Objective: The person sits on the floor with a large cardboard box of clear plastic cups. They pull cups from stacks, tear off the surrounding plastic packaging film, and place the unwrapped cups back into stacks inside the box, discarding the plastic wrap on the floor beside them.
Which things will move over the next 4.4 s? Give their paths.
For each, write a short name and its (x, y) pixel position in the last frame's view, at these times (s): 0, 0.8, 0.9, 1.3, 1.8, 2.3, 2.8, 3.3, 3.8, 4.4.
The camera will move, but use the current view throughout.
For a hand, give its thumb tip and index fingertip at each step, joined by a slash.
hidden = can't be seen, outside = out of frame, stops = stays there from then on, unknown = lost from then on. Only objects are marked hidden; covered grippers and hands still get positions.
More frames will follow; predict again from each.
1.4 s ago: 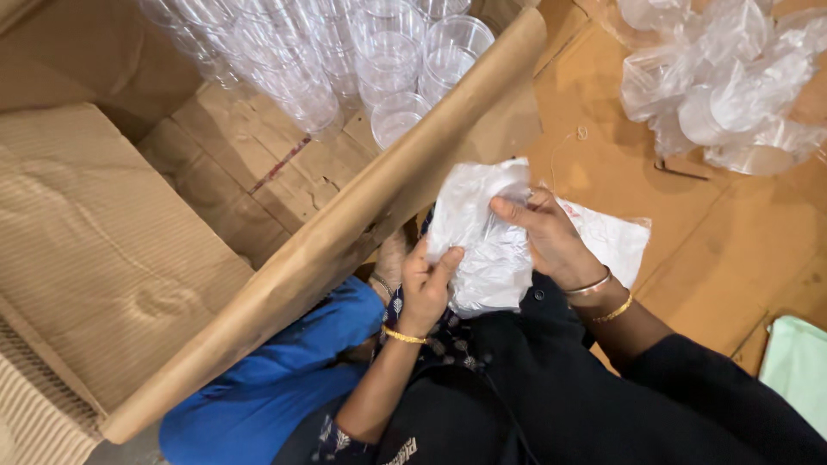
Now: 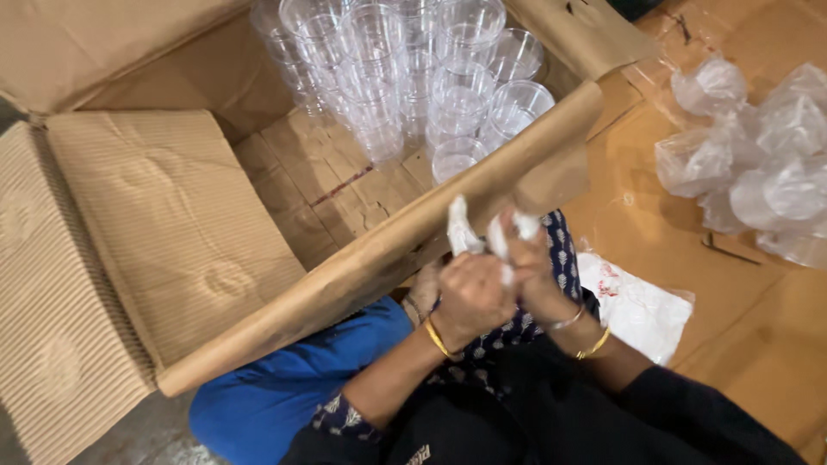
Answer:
thin translucent white plastic bag: (488, 238) (490, 229) (490, 249) (479, 238) (475, 231) (476, 215) (487, 226) (491, 230) (493, 233) (513, 232)
left hand: (475, 237)/(465, 253) (504, 242)/(486, 256) (492, 233)/(478, 247) (479, 246)/(469, 258) (508, 248)/(491, 256) (439, 192)/(436, 183) (478, 212)/(468, 209) (514, 248)/(508, 237) (487, 216)/(485, 216) (459, 213)/(449, 189)
right hand: (493, 226)/(486, 247) (488, 227)/(478, 242) (479, 234)/(469, 241) (472, 231)/(462, 228) (487, 212)/(467, 206) (500, 204)/(509, 199) (495, 207)/(501, 199) (517, 187)/(510, 196) (526, 180)/(504, 196) (550, 207)/(571, 205)

